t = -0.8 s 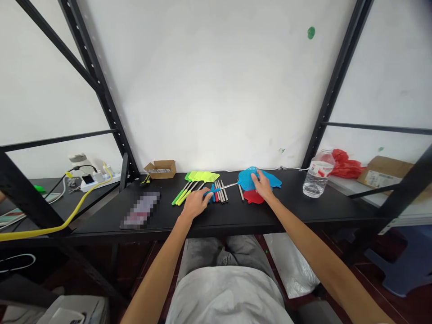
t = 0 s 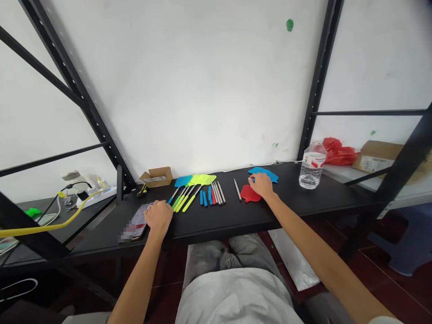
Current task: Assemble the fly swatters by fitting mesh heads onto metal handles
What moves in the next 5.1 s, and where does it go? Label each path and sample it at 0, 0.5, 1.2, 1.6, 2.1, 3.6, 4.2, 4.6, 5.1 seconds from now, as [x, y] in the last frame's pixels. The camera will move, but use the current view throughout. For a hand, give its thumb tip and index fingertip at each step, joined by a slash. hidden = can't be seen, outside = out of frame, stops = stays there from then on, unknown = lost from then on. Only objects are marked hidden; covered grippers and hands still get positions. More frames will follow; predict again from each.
silver metal rod: [238, 189] [238, 189] [235, 187] [232, 179] [237, 177] [239, 183] [228, 185] stops
blue handle grip: [201, 198] [201, 198] [203, 196] [203, 195] [202, 196] [217, 195] [212, 193] stops
left hand: [166, 206]/[167, 205] [195, 197]/[194, 197] [203, 199]/[202, 196] [203, 199]/[202, 196] [202, 199]/[201, 195] [210, 198]/[215, 194] [205, 196]/[210, 193] stops
right hand: [251, 178]/[251, 179] [253, 181]/[258, 181] [238, 191]/[241, 192] [239, 184]/[239, 185] [240, 180]/[240, 185] [235, 186]/[229, 188] [239, 180]/[239, 182] [244, 176]/[243, 180] [258, 173]/[262, 176]

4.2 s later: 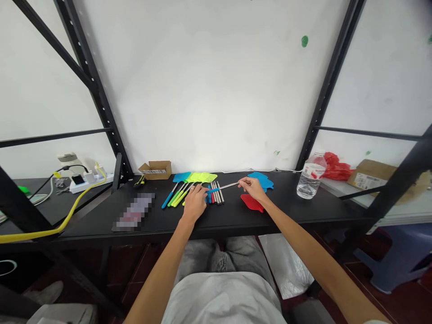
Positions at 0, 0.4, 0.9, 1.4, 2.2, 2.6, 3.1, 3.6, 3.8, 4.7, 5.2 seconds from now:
blue mesh swatter head: hidden hidden [255, 184] [246, 173] [246, 173] [248, 173] [247, 170] [251, 170] [251, 170] [194, 163] [203, 175]
silver metal rod: [229, 185] [231, 181] [228, 182] [228, 184] [229, 184] [231, 183] [232, 186] [230, 179] [229, 180] [188, 177] [197, 184]
blue handle grip: [212, 191] [214, 187] [212, 188] [212, 189] [214, 189] [214, 189] [216, 192] [214, 188] [214, 189] [185, 186] hidden
left hand: [205, 194]/[210, 190] [207, 192]/[208, 189] [207, 192]/[208, 189] [207, 192]/[208, 189] [209, 193]/[210, 191] [209, 193]/[211, 191] [212, 193]/[213, 193] [209, 191]/[210, 190] [208, 192]/[210, 190] [188, 195]/[190, 185] [197, 192]/[197, 188]
right hand: [241, 181]/[239, 183] [245, 178]/[244, 183] [258, 177]/[261, 181] [248, 176]/[250, 175] [248, 176]/[253, 171] [249, 175]/[255, 171] [249, 173]/[251, 178] [249, 175]/[247, 177] [248, 177]/[247, 178] [243, 181]/[241, 183] [254, 181]/[258, 179]

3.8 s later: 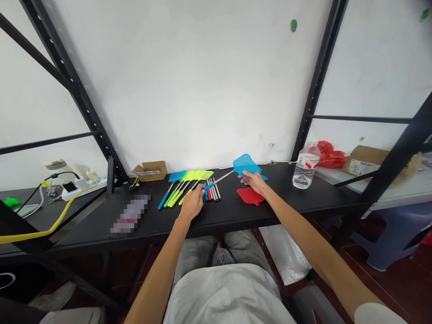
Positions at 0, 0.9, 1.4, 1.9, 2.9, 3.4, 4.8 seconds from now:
blue mesh swatter head: [245, 165] [188, 162] [197, 173] stops
silver metal rod: [224, 176] [181, 176] [192, 183] hidden hidden hidden hidden
blue handle grip: [209, 186] [179, 186] hidden hidden hidden hidden hidden
silver metal rod: hidden hidden hidden hidden hidden [215, 189] [224, 174]
left hand: [203, 190]/[205, 188] [183, 194]/[184, 185] [191, 191]/[192, 187] [198, 194]/[199, 187] [192, 192]/[195, 184] [194, 192]/[196, 184] [196, 191]/[201, 186]
right hand: [242, 172]/[241, 173] [238, 176]/[236, 179] [249, 175]/[253, 173] [248, 178]/[254, 177] [215, 191]/[221, 193] [215, 192]/[221, 194] [218, 175]/[215, 179]

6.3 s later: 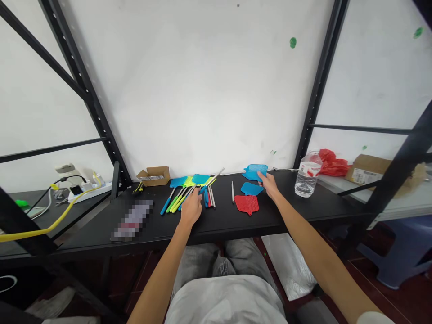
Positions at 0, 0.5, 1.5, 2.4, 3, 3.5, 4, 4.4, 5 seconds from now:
blue mesh swatter head: [255, 172] [246, 178] [244, 181] [204, 180] stops
silver metal rod: [215, 177] [222, 183] [222, 188] [196, 190] hidden hidden hidden hidden hidden
silver metal rod: [232, 192] [232, 192] [232, 192] [232, 192] [227, 178] [230, 176] [222, 178] [219, 176] [219, 175]
blue handle grip: hidden hidden hidden [206, 198] [207, 190] [210, 190] [211, 195] [207, 191] [206, 190]
left hand: [199, 197]/[201, 191] [199, 198]/[203, 193] [201, 198]/[205, 193] [201, 196]/[200, 195] [202, 196]/[201, 198] [201, 197]/[202, 198] [208, 199]/[208, 199] [205, 196]/[205, 196] [201, 195]/[203, 195]
right hand: [256, 173]/[259, 178] [249, 179]/[254, 183] [247, 183]/[251, 186] [245, 184]/[247, 186] [226, 180]/[227, 185] [228, 177]/[227, 181] [216, 187]/[212, 188] [247, 188]/[257, 179] [247, 188]/[256, 184]

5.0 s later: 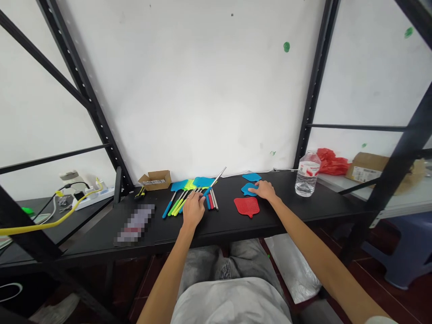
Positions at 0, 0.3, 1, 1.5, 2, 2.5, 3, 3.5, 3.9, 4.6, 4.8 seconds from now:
blue mesh swatter head: [250, 189] [250, 187] [250, 179] [250, 179] [251, 180] [249, 181] [247, 183] [209, 175] [202, 182] stops
silver metal rod: [219, 177] [218, 177] [229, 187] [230, 189] [230, 190] [230, 192] [229, 192] [201, 187] hidden hidden hidden
blue handle grip: [207, 193] [206, 192] [211, 197] [211, 198] [212, 199] [213, 199] [213, 201] [195, 196] hidden hidden hidden
left hand: [202, 197]/[204, 197] [201, 197]/[203, 196] [205, 200]/[206, 199] [206, 201]/[208, 201] [206, 201]/[209, 201] [207, 202]/[209, 203] [210, 202]/[212, 200] [194, 198]/[196, 194] [196, 200]/[200, 198] [210, 204]/[210, 204] [210, 204]/[209, 204]
right hand: [248, 189]/[256, 185] [246, 192]/[256, 185] [250, 178]/[250, 177] [250, 178]/[252, 176] [250, 179]/[252, 177] [249, 181]/[251, 178] [247, 181]/[250, 181] [247, 182]/[247, 179] [240, 203]/[239, 196] [232, 192]/[233, 193] [214, 199]/[220, 198]

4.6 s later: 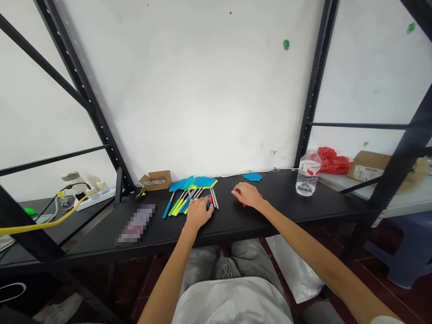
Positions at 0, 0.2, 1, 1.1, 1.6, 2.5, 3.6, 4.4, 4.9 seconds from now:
silver metal rod: [215, 198] [215, 198] [222, 186] [225, 185] [230, 182] [231, 182] [217, 183] [221, 185] [223, 187]
blue handle grip: [208, 204] [207, 204] [208, 205] [209, 204] [213, 197] [212, 195] [206, 195] stops
silver metal rod: [213, 198] [213, 198] [213, 198] [213, 198] [221, 197] [222, 196] [226, 193] stops
red handle grip: [211, 199] [211, 199] [211, 199] [211, 199] [216, 200] [205, 192] stops
right hand: [232, 192]/[234, 193] [214, 199]/[220, 198] [223, 187]/[221, 191] [225, 184]/[223, 189] [227, 184]/[226, 186] [229, 183]/[227, 186] [245, 178]/[246, 174] [256, 173]/[258, 176] [253, 171]/[251, 173]

